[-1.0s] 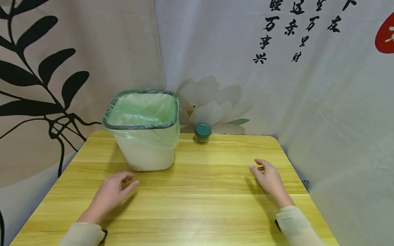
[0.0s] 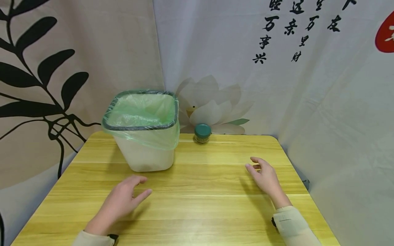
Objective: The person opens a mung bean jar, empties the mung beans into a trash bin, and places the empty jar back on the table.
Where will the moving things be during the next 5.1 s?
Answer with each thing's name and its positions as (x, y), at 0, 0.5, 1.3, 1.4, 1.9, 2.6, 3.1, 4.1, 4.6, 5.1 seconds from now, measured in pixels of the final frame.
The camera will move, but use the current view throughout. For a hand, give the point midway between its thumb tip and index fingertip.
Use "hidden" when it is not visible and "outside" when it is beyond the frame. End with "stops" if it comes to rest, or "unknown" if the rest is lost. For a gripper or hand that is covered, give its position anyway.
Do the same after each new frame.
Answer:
left hand: (146, 185) (152, 187) (158, 190) (159, 189) (162, 189) (163, 191) (165, 192) (172, 196) stops
right hand: (244, 161) (241, 162) (232, 161) (231, 161) (228, 158) (221, 152) (214, 147) (202, 139) (198, 139) (197, 139)

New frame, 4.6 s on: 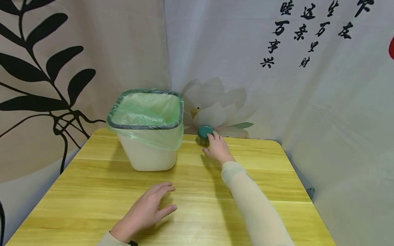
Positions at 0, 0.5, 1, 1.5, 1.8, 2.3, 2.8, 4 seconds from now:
mung bean jar with teal lid: (205, 135) (206, 135) (206, 138) (205, 140) (205, 142) (206, 144) (208, 147) (216, 153)
right hand: (202, 141) (201, 141) (201, 141) (201, 143) (200, 145) (201, 144) (202, 144) (209, 149)

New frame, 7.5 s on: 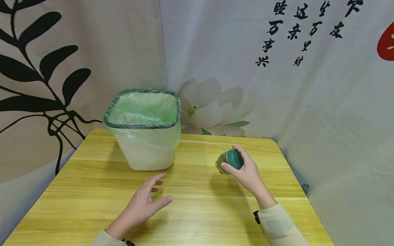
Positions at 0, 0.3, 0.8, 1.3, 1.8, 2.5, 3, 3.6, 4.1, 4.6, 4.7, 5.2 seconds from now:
mung bean jar with teal lid: (230, 162) (228, 163) (226, 165) (223, 167) (219, 170) (213, 173) (208, 176) (204, 178) (202, 179) (199, 181) stops
left hand: (167, 185) (168, 184) (168, 182) (169, 180) (170, 179) (172, 181) (178, 182) (182, 183) (186, 184) (187, 185) stops

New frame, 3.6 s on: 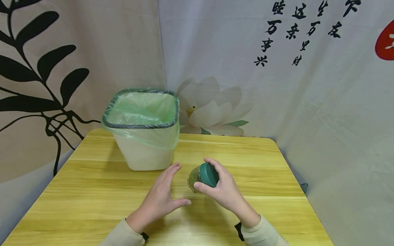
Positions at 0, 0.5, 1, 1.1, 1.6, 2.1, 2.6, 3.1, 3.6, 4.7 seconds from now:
mung bean jar with teal lid: (203, 178) (201, 179) (198, 181) (198, 181) (197, 182) (196, 183) (196, 183) (196, 182) (195, 183) (193, 184)
left hand: (181, 183) (185, 183) (187, 184) (187, 184) (189, 186) (190, 186) (191, 186) (192, 184) (191, 184) (188, 185)
right hand: (196, 170) (194, 172) (191, 174) (191, 174) (190, 175) (189, 175) (189, 175) (189, 175) (188, 175) (185, 177)

